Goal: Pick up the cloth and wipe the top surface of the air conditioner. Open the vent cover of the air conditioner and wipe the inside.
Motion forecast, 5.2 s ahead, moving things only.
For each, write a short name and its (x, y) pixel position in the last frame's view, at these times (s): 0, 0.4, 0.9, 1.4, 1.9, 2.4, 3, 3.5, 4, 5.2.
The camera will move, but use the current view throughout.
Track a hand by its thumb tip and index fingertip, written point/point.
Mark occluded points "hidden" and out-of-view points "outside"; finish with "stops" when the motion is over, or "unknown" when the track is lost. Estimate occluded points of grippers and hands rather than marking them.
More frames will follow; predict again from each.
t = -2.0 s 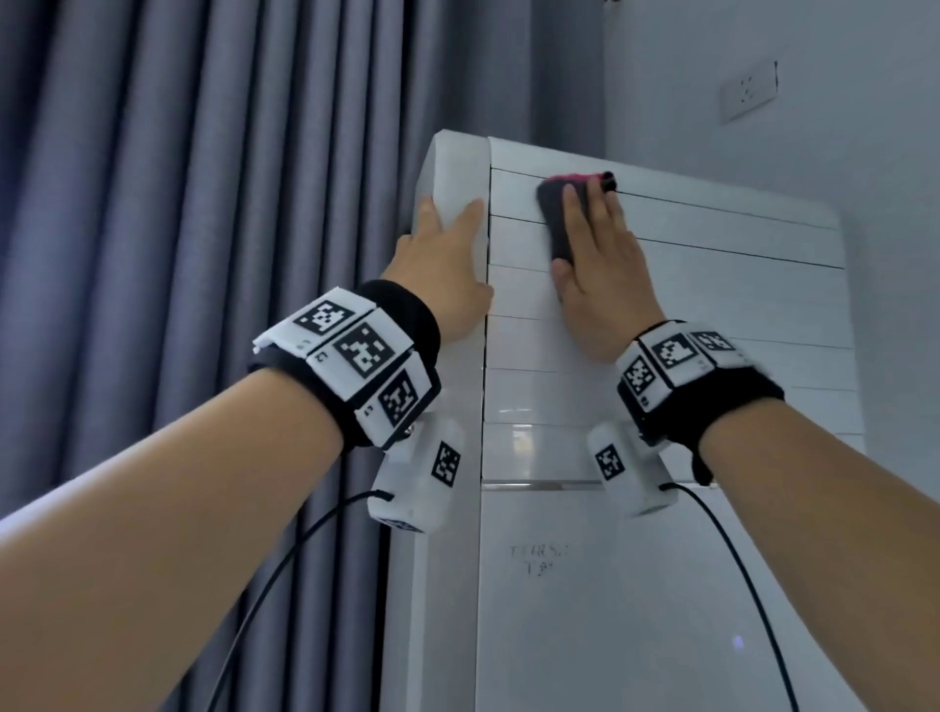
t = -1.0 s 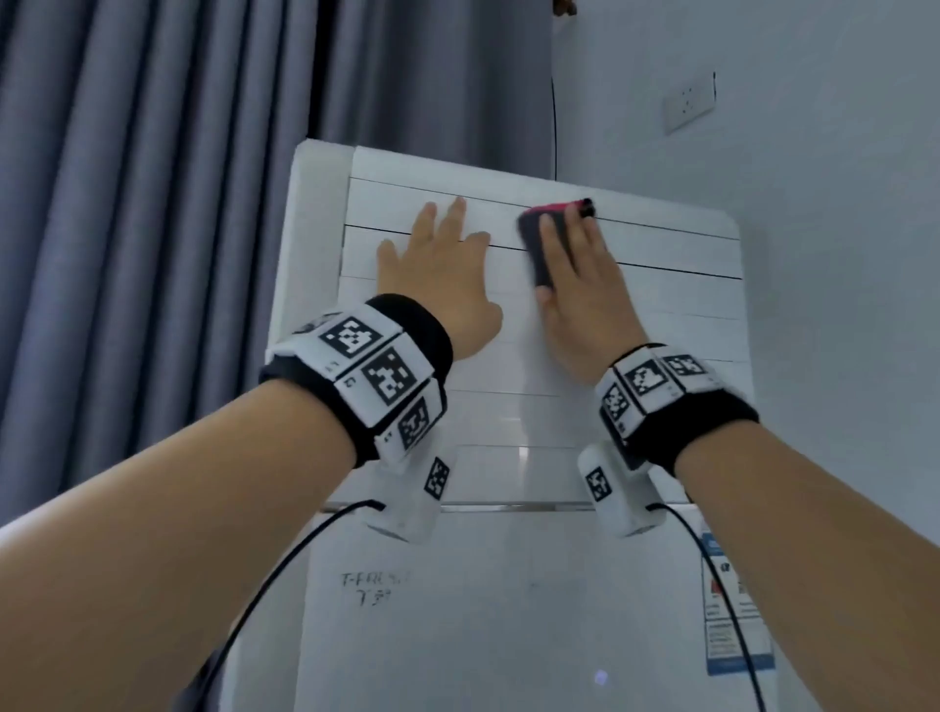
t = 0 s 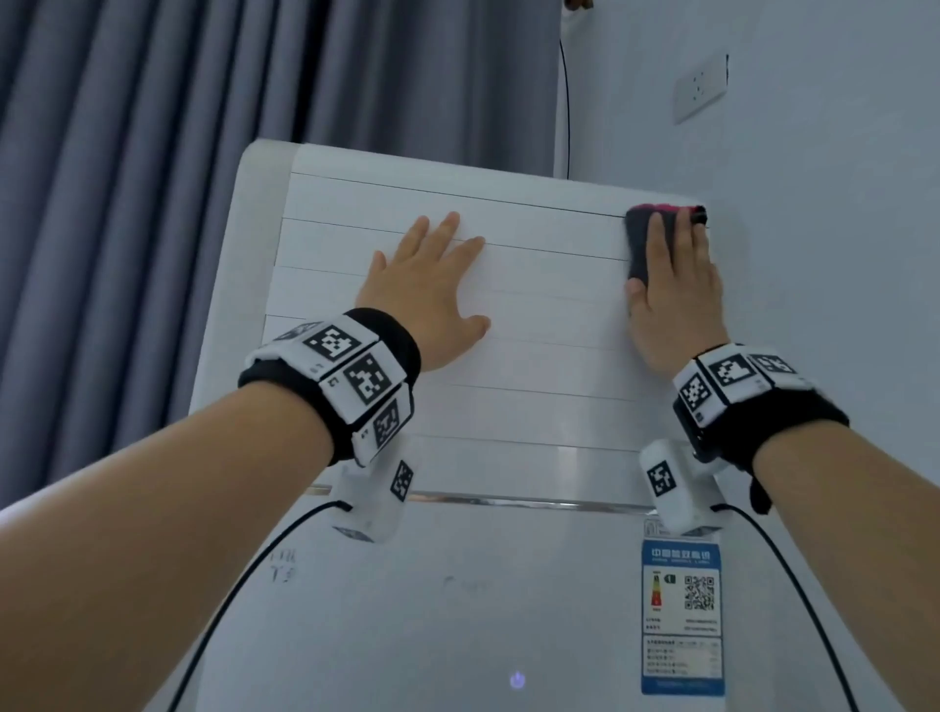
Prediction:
gray and pink cloth: (660, 235) (467, 243) (361, 241) (339, 231) (373, 165) (365, 218) (343, 215) (459, 228) (360, 217) (613, 238)
white louvered vent cover: (496, 341) (496, 341) (496, 341) (476, 346) (476, 341) (477, 348) (457, 344) (471, 345) (470, 347) (499, 353)
left hand: (487, 310)/(478, 225) (407, 316)/(420, 232) (326, 230)/(336, 170) (330, 189)/(340, 174) (319, 178)/(330, 183) (318, 167)/(330, 171) (297, 167)/(317, 169) (302, 164)/(319, 166) (300, 169)/(321, 174) (479, 199)/(482, 186)
right hand: (637, 277)/(664, 214) (485, 299)/(458, 223) (408, 276)/(357, 224) (393, 266)/(340, 219) (400, 202)/(382, 139) (394, 245)/(364, 212) (366, 204)/(356, 192) (480, 230)/(471, 225) (382, 199)/(379, 194) (637, 237)/(638, 226)

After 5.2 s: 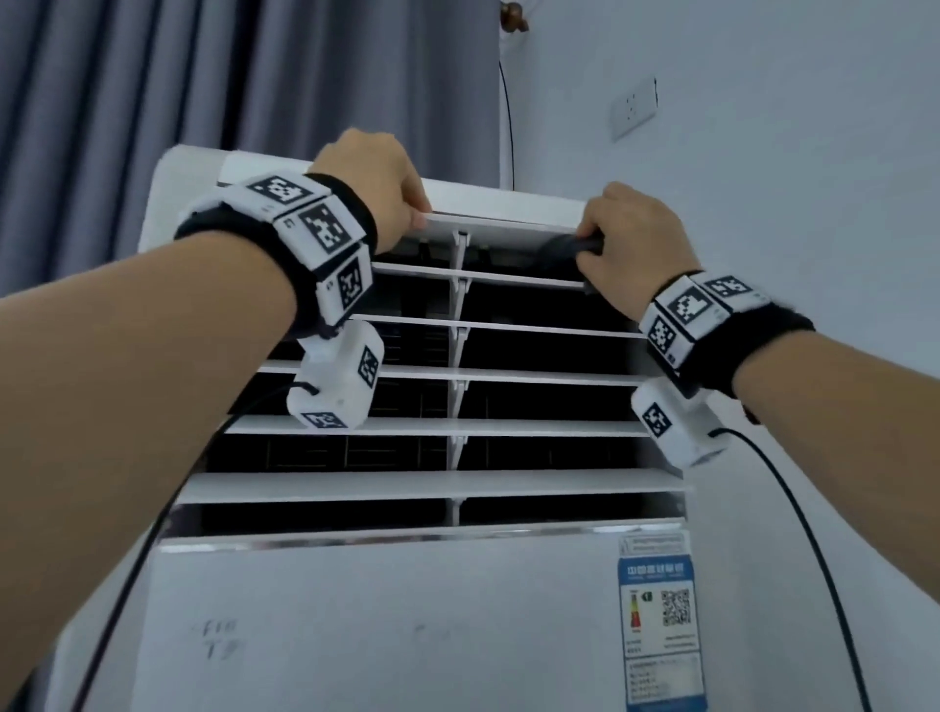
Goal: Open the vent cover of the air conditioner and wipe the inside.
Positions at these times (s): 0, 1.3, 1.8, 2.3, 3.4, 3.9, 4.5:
gray and pink cloth: (566, 251) (582, 261) (601, 300) (557, 301) (520, 290) (491, 289) (546, 298)
left hand: (428, 211)/(430, 199) (427, 214)/(428, 207) (462, 256)/(469, 247) (428, 253)/(434, 253) (423, 249)/(438, 253) (423, 250)/(435, 254) (376, 254)/(429, 244)
right hand: (589, 250)/(589, 239) (612, 255)/(609, 243) (636, 322)/(625, 309) (591, 301)/(567, 286) (538, 283)/(548, 277) (509, 286)/(519, 281) (564, 298)/(572, 285)

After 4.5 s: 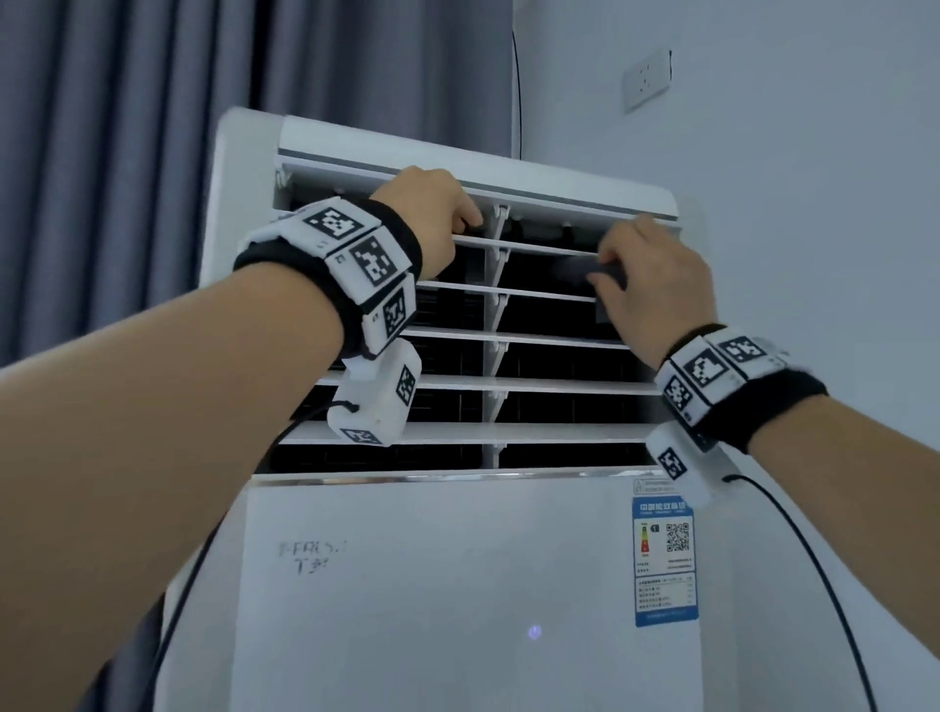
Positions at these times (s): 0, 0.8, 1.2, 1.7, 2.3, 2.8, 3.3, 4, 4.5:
gray and pink cloth: (583, 272) (365, 246) (385, 243) (309, 230) (451, 268) (460, 295) (314, 296) (402, 300) (351, 301)
white louvered vent cover: (495, 332) (458, 332) (454, 331) (459, 330) (461, 334) (471, 333) (461, 328) (450, 330) (428, 334)
left hand: (433, 227)/(478, 217) (322, 198)/(330, 206) (285, 182)/(333, 196) (285, 189)/(332, 201) (349, 265)/(368, 246) (331, 262)/(345, 275) (302, 244)/(327, 266) (287, 235)/(321, 253) (311, 243)/(311, 262)
right hand: (600, 272)/(608, 260) (377, 231)/(387, 217) (404, 237)/(410, 229) (319, 220)/(329, 209) (482, 285)/(481, 268) (483, 317)/(471, 304) (354, 337)/(302, 299) (425, 317)/(395, 298) (391, 303)/(357, 286)

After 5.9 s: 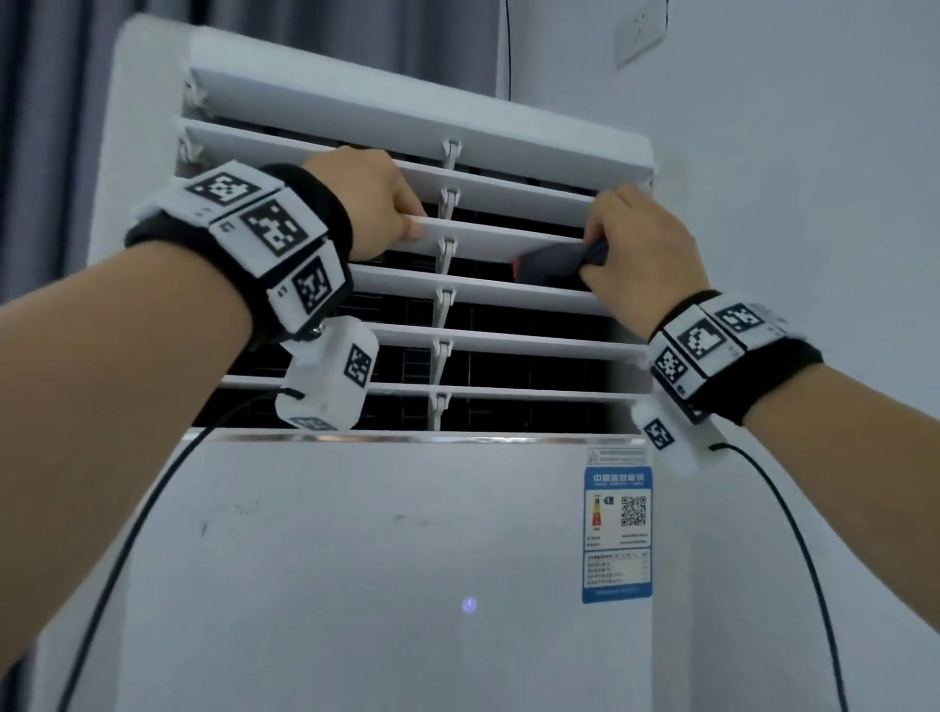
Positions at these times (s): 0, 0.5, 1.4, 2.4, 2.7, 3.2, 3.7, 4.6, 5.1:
gray and pink cloth: (555, 263) (594, 271) (588, 300) (575, 320) (481, 301) (512, 303) (469, 292) (340, 300) (251, 282)
white louvered vent cover: (444, 282) (447, 279) (449, 282) (443, 279) (441, 279) (441, 275) (437, 277) (425, 276) (412, 271)
left hand: (427, 217)/(430, 220) (427, 217)/(427, 219) (430, 207)/(452, 186) (376, 252)/(359, 270) (379, 251)/(370, 263) (376, 252)/(362, 263) (364, 263)/(365, 277) (268, 248)/(258, 271) (257, 246)/(261, 277)
right hand: (596, 259)/(592, 239) (636, 267)/(625, 250) (626, 334)/(617, 316) (621, 339)/(594, 324) (523, 322)/(499, 301) (557, 328)/(533, 303) (531, 323)/(496, 286) (408, 318)/(350, 292) (296, 288)/(284, 267)

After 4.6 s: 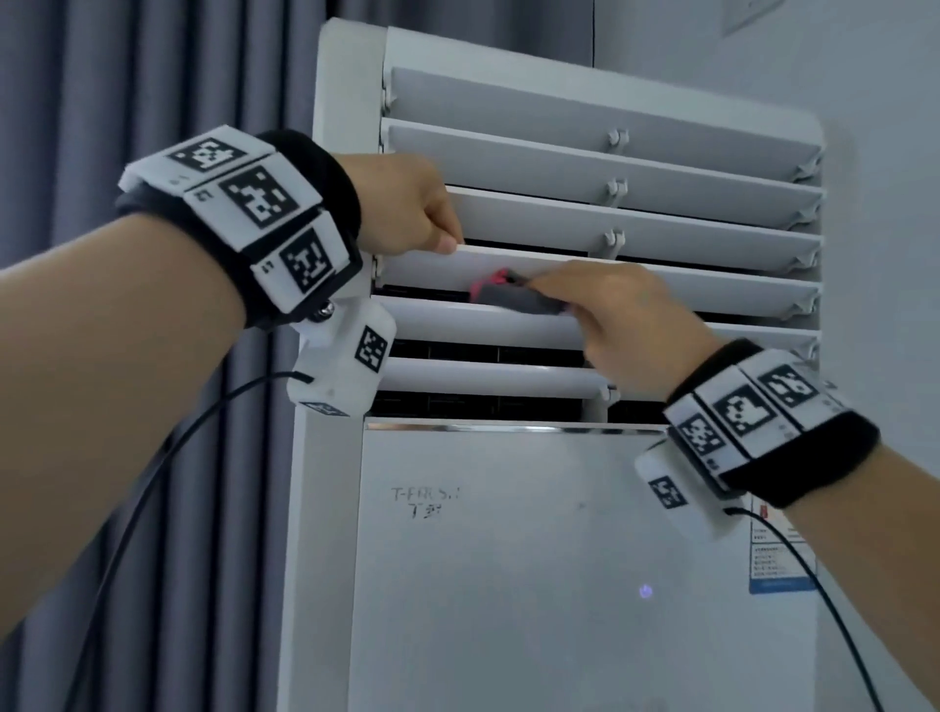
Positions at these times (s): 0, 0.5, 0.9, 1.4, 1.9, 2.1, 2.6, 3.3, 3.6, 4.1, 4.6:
gray and pink cloth: (514, 292) (439, 277) (617, 285) (493, 339) (576, 339) (500, 335) (550, 342) (575, 335) (707, 344) (673, 340) (766, 355)
white louvered vent cover: (605, 267) (603, 263) (610, 268) (603, 269) (606, 268) (607, 268) (608, 268) (612, 267) (630, 267) (618, 268) (622, 273)
left hand: (450, 243)/(438, 265) (446, 242)/(449, 272) (481, 293)/(466, 253) (466, 293)/(463, 246) (445, 279)/(469, 251) (441, 281)/(467, 253) (438, 277)/(468, 249) (448, 271)/(476, 252) (557, 262)/(613, 246) (576, 314)/(622, 295) (575, 316)/(611, 304)
right hand: (585, 309)/(523, 284) (484, 282)/(469, 261) (663, 299)/(646, 261) (530, 330)/(535, 321) (612, 339)/(620, 330) (542, 332)/(548, 322) (585, 341)/(593, 331) (613, 331)/(626, 318) (740, 347)/(751, 321) (720, 327)/(712, 317) (812, 356)/(806, 344)

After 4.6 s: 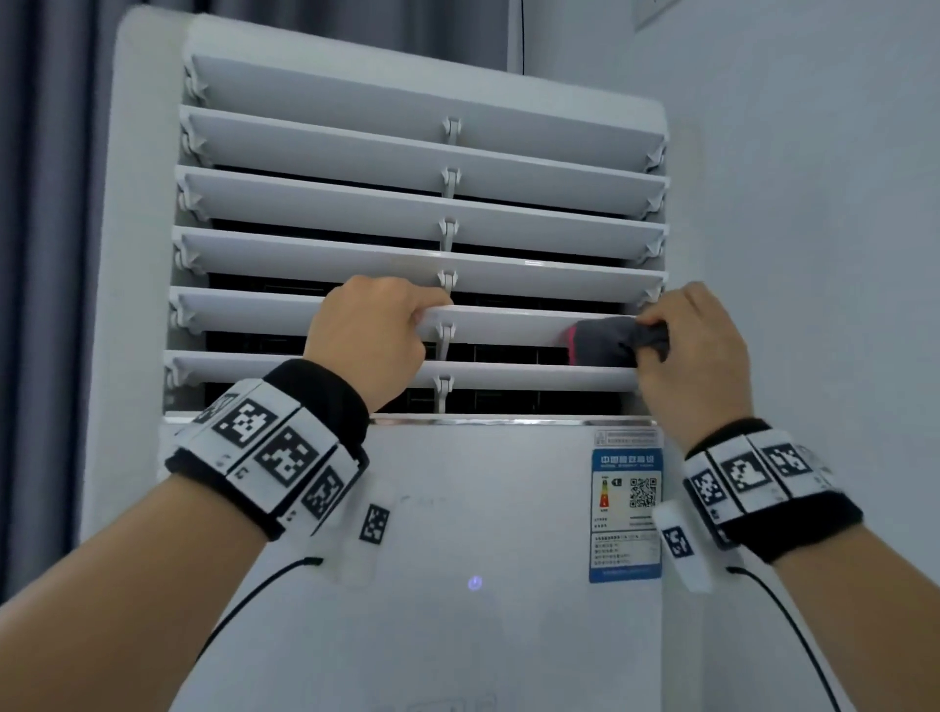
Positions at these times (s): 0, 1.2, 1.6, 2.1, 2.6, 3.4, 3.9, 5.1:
gray and pink cloth: (611, 342) (591, 340) (559, 340) (407, 376) (311, 395) (264, 384) (364, 389) (284, 382)
white louvered vent cover: (445, 260) (447, 255) (445, 254) (410, 251) (434, 255) (449, 256) stops
left hand: (404, 305)/(448, 293) (402, 307)/(439, 290) (399, 305)/(438, 291) (432, 383)/(446, 332) (278, 400)/(300, 367) (230, 387)/(232, 364) (338, 395)/(350, 380) (240, 392)/(262, 367)
right hand: (653, 343)/(644, 330) (632, 339)/(626, 324) (604, 335)/(591, 322) (419, 376)/(411, 351) (436, 374)/(443, 364) (479, 369)/(462, 366) (474, 369)/(459, 361) (484, 367)/(466, 362)

